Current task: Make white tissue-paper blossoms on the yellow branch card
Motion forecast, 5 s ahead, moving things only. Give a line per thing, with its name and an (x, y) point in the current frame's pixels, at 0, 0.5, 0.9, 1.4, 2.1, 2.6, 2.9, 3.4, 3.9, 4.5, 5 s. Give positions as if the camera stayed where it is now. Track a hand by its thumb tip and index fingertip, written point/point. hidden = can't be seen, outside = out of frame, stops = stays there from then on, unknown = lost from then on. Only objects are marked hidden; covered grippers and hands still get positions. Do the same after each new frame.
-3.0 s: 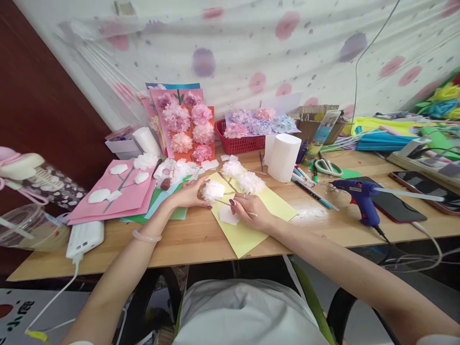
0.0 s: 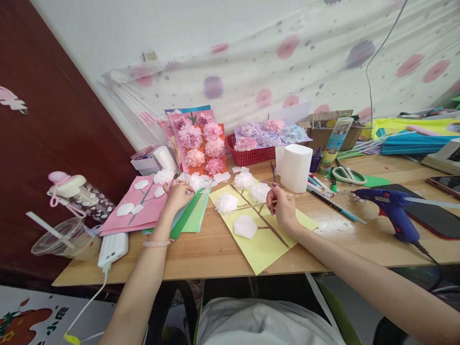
thin wooden stick: (276, 201) (283, 200) (288, 196) (286, 194) (277, 199) (259, 204) (256, 211) (255, 212) (263, 206) (262, 205) (259, 214)
small white tissue square: (193, 190) (225, 201) (242, 204) (240, 206) (227, 196) hidden hidden hidden hidden hidden hidden
left hand: (194, 192)/(195, 194) (225, 200)/(225, 200) (240, 202)/(238, 203) (238, 205)/(237, 205) (225, 193)/(225, 185) (225, 222)/(222, 190) (226, 222)/(224, 190) (227, 222)/(224, 190) (227, 222)/(224, 190) (227, 221)/(223, 191) (224, 212)/(226, 193)
right hand: (273, 186)/(270, 207) (289, 180)/(280, 207) (284, 183)/(279, 207) (285, 182)/(279, 205) (277, 184)/(272, 205) (265, 186)/(261, 207) (259, 196)/(259, 217) (257, 198)/(257, 219) (274, 188)/(269, 213) (265, 192)/(264, 216) (264, 212)/(261, 224)

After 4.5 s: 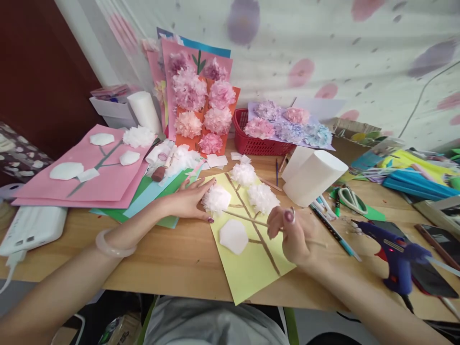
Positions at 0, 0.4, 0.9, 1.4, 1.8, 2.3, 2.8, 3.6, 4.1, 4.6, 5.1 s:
thin wooden stick: (273, 227) (265, 237) (264, 236) (261, 229) (259, 231) (259, 231) (262, 234) (259, 244) (247, 244) (227, 250) (247, 263)
small white tissue square: hidden hidden hidden hidden hidden (168, 156) (166, 162) (214, 217) (213, 212) hidden hidden
left hand: (213, 221)/(216, 180) (213, 212)/(221, 188) (215, 212)/(214, 215) (213, 204)/(210, 208) (215, 204)/(212, 207) (171, 158)/(169, 161) (168, 161)/(167, 166) (214, 212)/(208, 214) (216, 226)/(215, 184) stops
right hand: (285, 214)/(270, 241) (273, 238)/(264, 252) (270, 230)/(263, 248) (268, 223)/(259, 238) (269, 224)/(262, 241) (267, 225)/(262, 242) (265, 226)/(261, 242) (269, 238)/(259, 254) (246, 240)/(245, 252) (218, 249)/(226, 257) (248, 267)/(245, 276)

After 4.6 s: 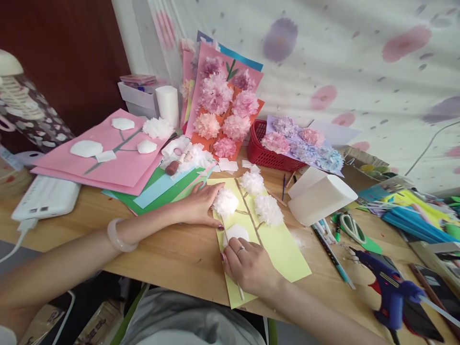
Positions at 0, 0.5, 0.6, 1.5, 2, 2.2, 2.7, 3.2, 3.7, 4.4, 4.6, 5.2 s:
thin wooden stick: (231, 255) (252, 271) (271, 259) (281, 239) (287, 227) (283, 222) (298, 217) (290, 211) (287, 212) (292, 212) stops
yellow branch card with white blossoms: (257, 236) (257, 236) (254, 242) (252, 248) stops
small white tissue square: hidden hidden hidden hidden hidden hidden (222, 162) (250, 188) (247, 195) (253, 196) stops
left hand: (222, 227)/(225, 185) (222, 228)/(226, 187) (219, 231)/(226, 188) (220, 226)/(244, 184) (218, 171)/(226, 155) unknown
right hand: (224, 252)/(229, 261) (254, 276)/(248, 284) (276, 270)/(266, 271) unknown

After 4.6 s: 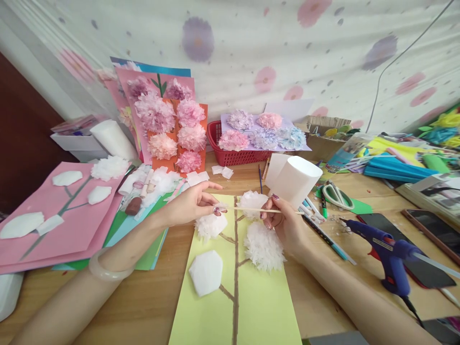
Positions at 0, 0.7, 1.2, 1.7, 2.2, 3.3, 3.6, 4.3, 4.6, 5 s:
thin wooden stick: (264, 211) (267, 212) (270, 211) (253, 220) (250, 217) (252, 224) (253, 226) (249, 231) (246, 235) (230, 218)
small white tissue square: (221, 209) (222, 209) (223, 207) (205, 220) (210, 216) (207, 219) (207, 222) (207, 218) hidden hidden
left hand: (220, 208)/(223, 191) (222, 211)/(225, 192) (226, 209)/(225, 192) (208, 223)/(207, 204) (212, 216)/(210, 214) (207, 221)/(209, 219) (208, 221)/(210, 218) (204, 220)/(207, 205) (200, 241)/(207, 196) (200, 242)/(207, 195)
right hand: (273, 195)/(270, 210) (276, 196)/(272, 213) (278, 195)/(272, 212) (267, 200)/(260, 220) (260, 200)/(254, 217) (260, 208)/(253, 225) (263, 208)/(255, 227) (253, 218)/(249, 235) (250, 225)/(247, 240) (229, 198)/(232, 221)

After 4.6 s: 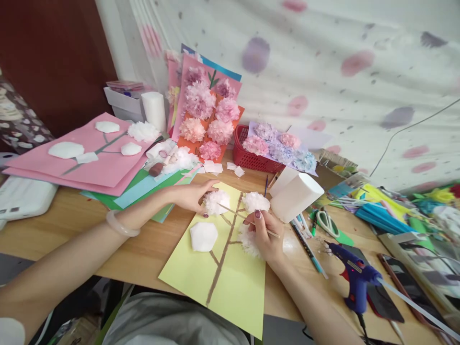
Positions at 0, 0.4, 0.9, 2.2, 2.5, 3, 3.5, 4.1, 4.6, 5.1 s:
thin wooden stick: (248, 220) (241, 201) (230, 195) (255, 204) (252, 204) (248, 203) stops
left hand: (206, 215)/(221, 182) (205, 216)/(221, 181) (204, 217)/(220, 182) (174, 153)/(178, 154) (169, 160)/(178, 161) (179, 164)/(182, 165) (179, 165)/(183, 165) (178, 165)/(185, 167) (179, 167)/(184, 170) (183, 165)/(184, 163)
right hand: (255, 213)/(247, 225) (248, 184)/(241, 205) (230, 180)/(230, 202) (262, 189)/(254, 204) (261, 188)/(253, 204) (258, 189)/(251, 204) stops

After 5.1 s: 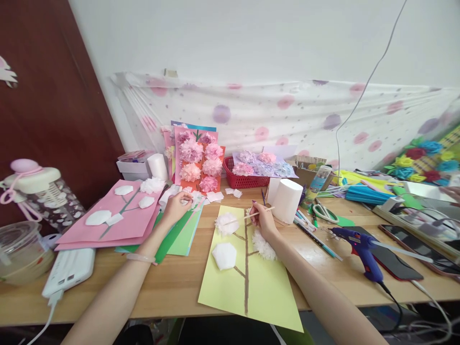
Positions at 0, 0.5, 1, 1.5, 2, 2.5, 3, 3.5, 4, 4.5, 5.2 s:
thin wooden stick: (251, 216) (253, 204) (244, 211) (246, 212) (244, 210) (247, 213) (247, 213) (250, 212) (247, 221) stops
small white tissue square: (190, 201) (211, 210) (230, 221) (231, 220) (231, 219) (231, 218) (230, 218) (217, 208) (222, 222) stops
left hand: (192, 201)/(192, 199) (213, 210)/(215, 209) (232, 224)/(229, 216) (230, 221)/(230, 215) (228, 222)/(232, 222) (229, 218)/(224, 212) (230, 217)/(226, 208) (222, 210)/(215, 201) (224, 221)/(222, 214) (224, 224)/(221, 217) (223, 224)/(222, 215)
right hand: (253, 200)/(253, 213) (260, 197)/(251, 205) (234, 219)/(242, 218) (236, 218)/(244, 218) (238, 217)/(244, 216) (236, 218)/(243, 217) (238, 217)/(244, 216) (251, 206)/(247, 222) (252, 203)/(251, 230) (256, 203)/(256, 228) (251, 207)/(251, 232)

